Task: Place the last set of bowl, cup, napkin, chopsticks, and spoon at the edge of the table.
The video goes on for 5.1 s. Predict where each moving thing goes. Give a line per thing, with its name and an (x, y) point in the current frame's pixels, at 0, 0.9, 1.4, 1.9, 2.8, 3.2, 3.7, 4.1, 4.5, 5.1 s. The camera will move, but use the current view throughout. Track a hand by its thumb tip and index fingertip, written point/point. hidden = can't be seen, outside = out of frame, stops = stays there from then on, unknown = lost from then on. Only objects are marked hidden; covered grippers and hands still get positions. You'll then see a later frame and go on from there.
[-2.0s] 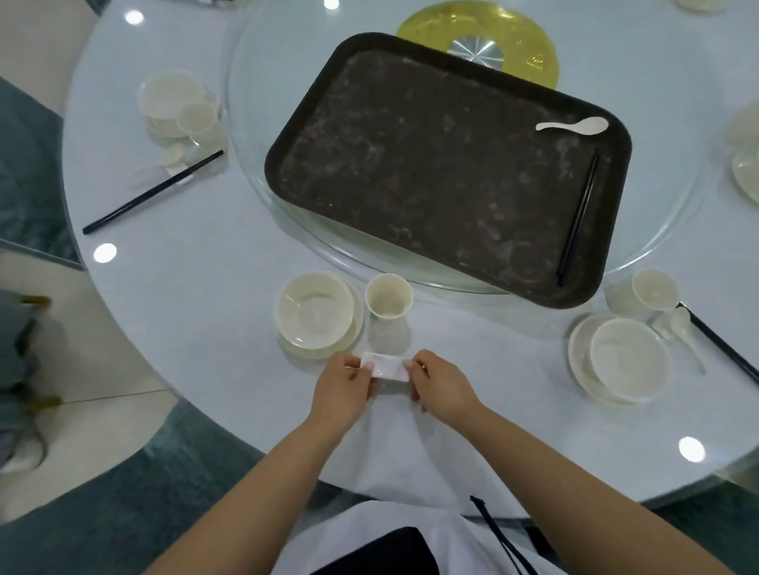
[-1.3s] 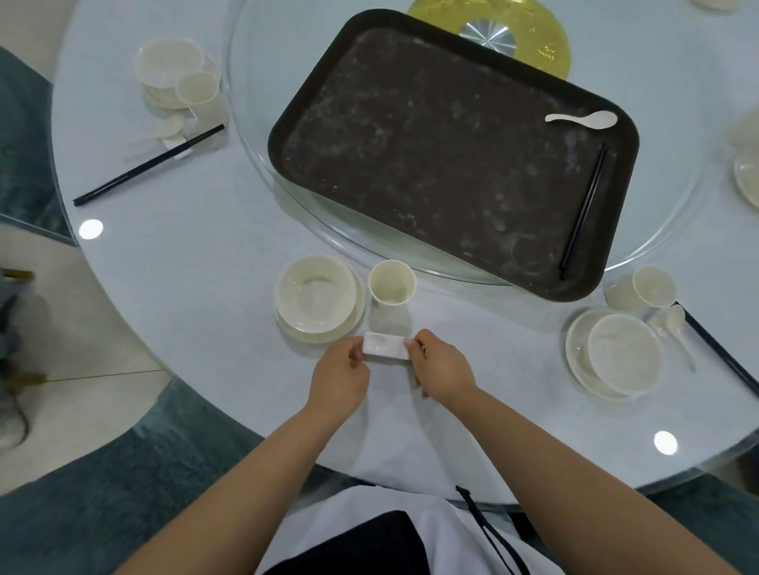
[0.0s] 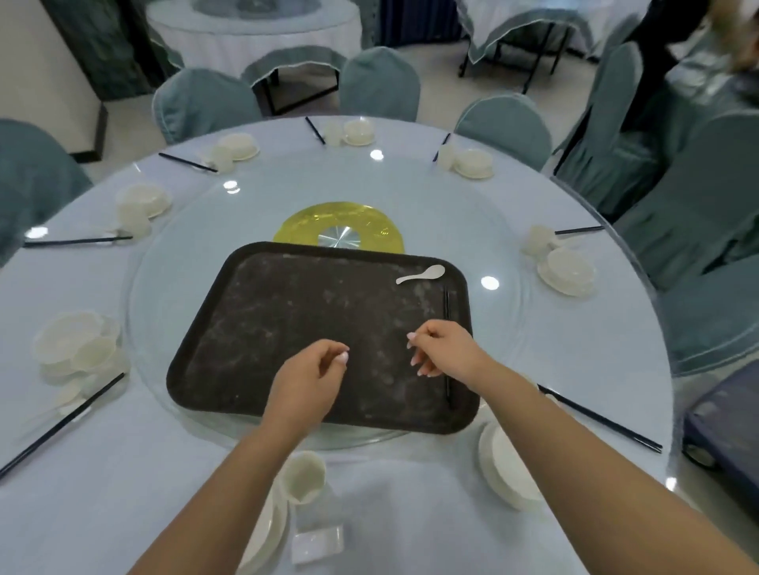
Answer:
white soup spoon: (423, 275) (423, 275) (423, 283) (415, 293) (321, 492) outside outside (294, 573) (305, 562) (302, 568)
left hand: (342, 354)/(347, 348) (403, 278)/(389, 265) (409, 282)/(404, 281) (405, 311)/(400, 313) (339, 531)/(349, 543) outside outside outside outside outside
right hand: (411, 333)/(411, 350) (422, 298)/(422, 301) (425, 304)/(424, 307) (416, 296)/(410, 304) (332, 513)/(329, 518) (324, 568)/outside (334, 556)/(333, 517) (333, 553)/(325, 539) stops

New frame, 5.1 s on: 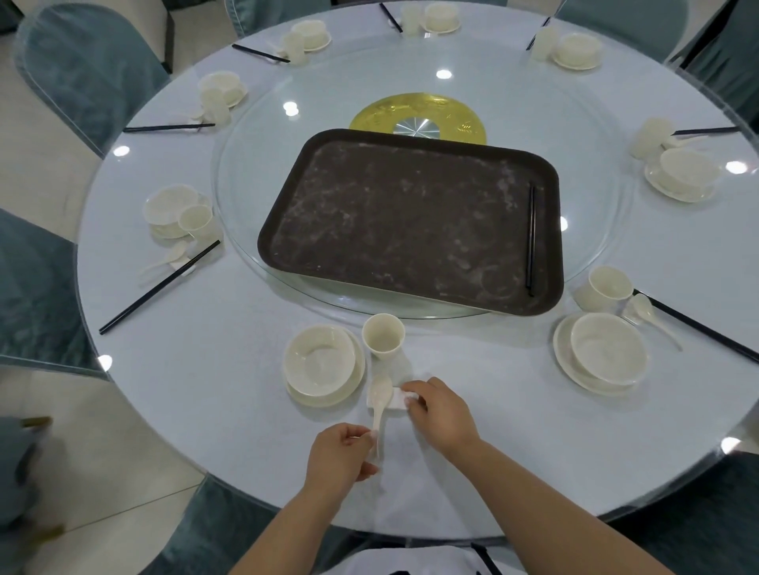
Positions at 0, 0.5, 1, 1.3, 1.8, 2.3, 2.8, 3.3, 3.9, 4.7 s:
pair of black chopsticks: (530, 238) (530, 238) (530, 238) (530, 238) (521, 239) (532, 243) (433, 323) (406, 368) (410, 412) (411, 432)
left hand: (371, 430)/(369, 437) (355, 412)/(355, 425) (417, 331)/(424, 338) (463, 289)/(470, 295) (476, 298)/(480, 299) (466, 314)/(472, 313) (442, 330)/(453, 338) (420, 384)/(430, 393) (419, 447)/(420, 450) (411, 459)/(422, 473)
right hand: (410, 396)/(400, 384) (417, 393)/(415, 378) (473, 325)/(471, 319) (522, 271)/(529, 261) (516, 263)/(531, 251) (524, 264)/(536, 259) (439, 350)/(448, 329) (414, 407)/(414, 407) (397, 404)/(407, 423) (399, 438)/(402, 455)

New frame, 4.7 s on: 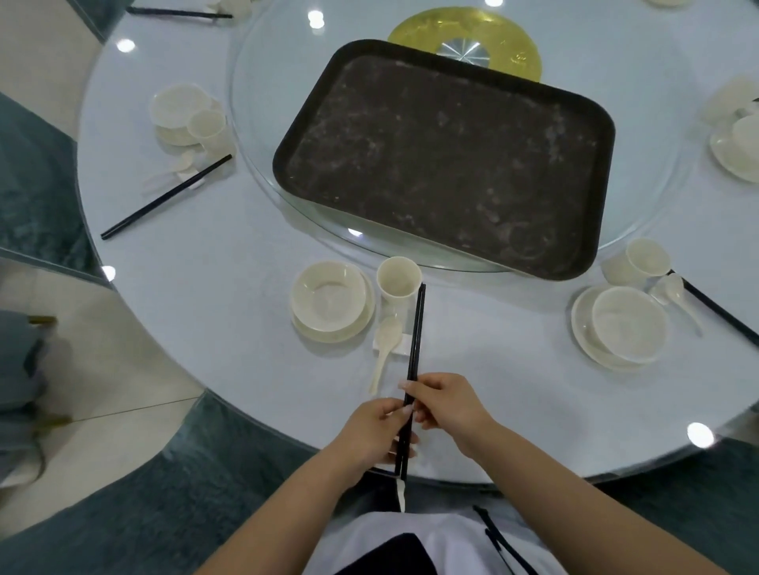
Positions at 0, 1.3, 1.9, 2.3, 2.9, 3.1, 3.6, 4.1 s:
pair of black chopsticks: (412, 379) (410, 367) (409, 370) (408, 371) (406, 374) (414, 364) stops
left hand: (410, 404)/(420, 419) (395, 409)/(402, 387) (393, 411)/(401, 390) (397, 418)/(393, 396) (390, 419)/(389, 403) (397, 396)/(398, 383) (568, 365)/(575, 366) outside
right hand: (401, 383)/(403, 400) (400, 376)/(406, 385) (404, 386)/(412, 387) (420, 323)/(428, 319) (408, 293)/(418, 285) (432, 287)/(445, 283) (616, 322)/(605, 317) outside

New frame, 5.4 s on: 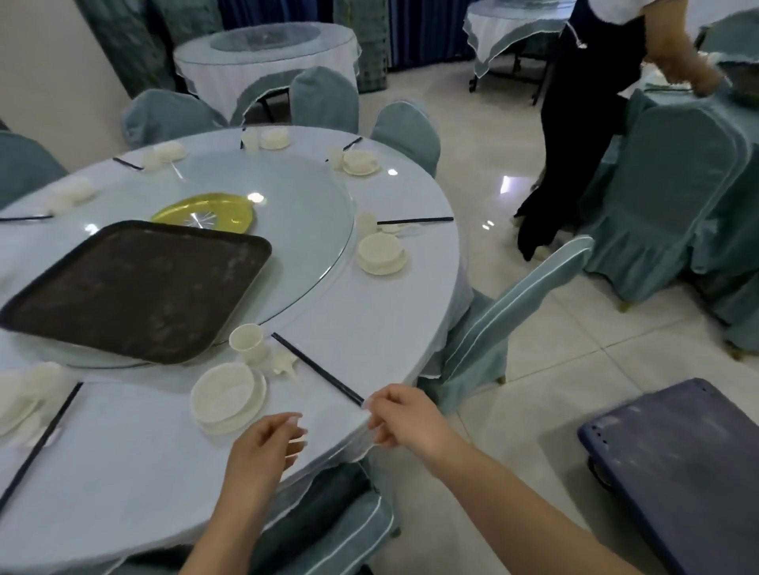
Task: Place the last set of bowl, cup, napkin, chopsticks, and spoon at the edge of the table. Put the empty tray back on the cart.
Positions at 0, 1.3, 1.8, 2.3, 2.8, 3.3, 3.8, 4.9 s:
dark brown serving tray: (145, 287) (145, 287) (145, 287) (145, 287) (145, 287) (162, 283) (169, 284) (245, 264)
left hand: (292, 416)/(299, 416) (290, 376)/(301, 384) (283, 371)/(295, 379) (285, 370)/(296, 377) (231, 347)/(242, 354) (175, 354)/(155, 374) (175, 347)/(179, 357) (191, 285)/(187, 279)
right hand: (368, 401)/(366, 408) (302, 373)/(301, 383) (300, 370)/(299, 379) (300, 368)/(296, 379) (283, 303)/(281, 308) (250, 283)/(258, 295) (235, 289)/(240, 296) (321, 238)/(312, 234)

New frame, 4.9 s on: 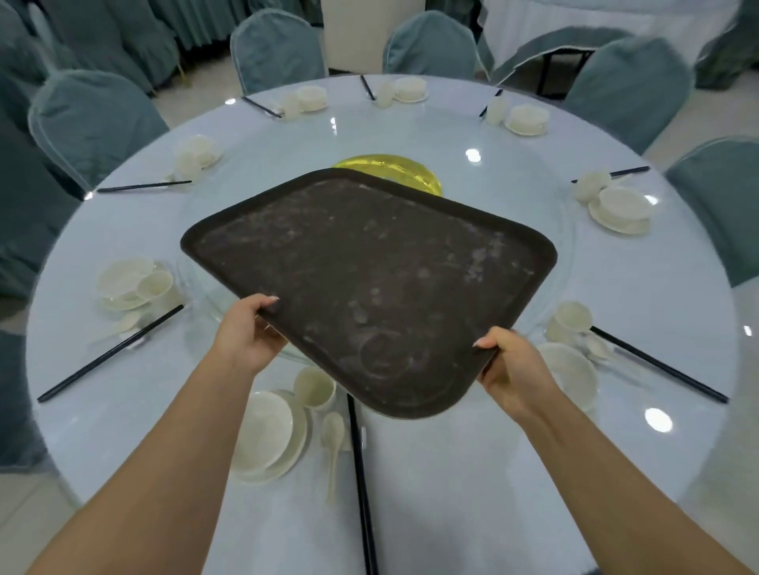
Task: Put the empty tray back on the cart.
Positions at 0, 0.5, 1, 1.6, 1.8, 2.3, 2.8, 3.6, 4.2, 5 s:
dark brown serving tray: (377, 279) (371, 361) outside hidden hidden hidden hidden outside outside outside
left hand: (282, 305)/(283, 294) (229, 416)/(225, 411) outside unknown
right hand: (473, 342)/(465, 323) (562, 547)/(553, 479) outside unknown

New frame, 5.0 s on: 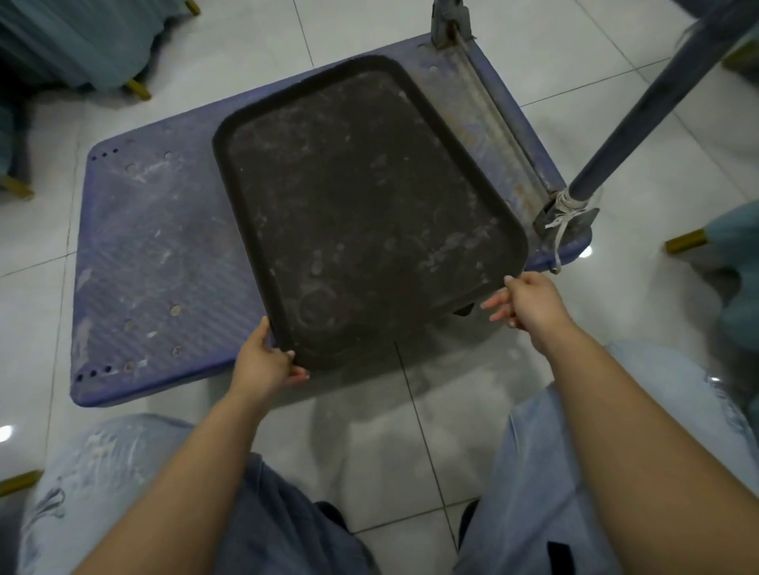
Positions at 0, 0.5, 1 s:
dark brown serving tray: (365, 207) (372, 185) (383, 176)
left hand: (287, 361)/(275, 318) (275, 324)/(262, 283) (290, 302)/(274, 264)
right hand: (509, 279)/(498, 287) (505, 257)/(495, 261) (509, 257)/(500, 261)

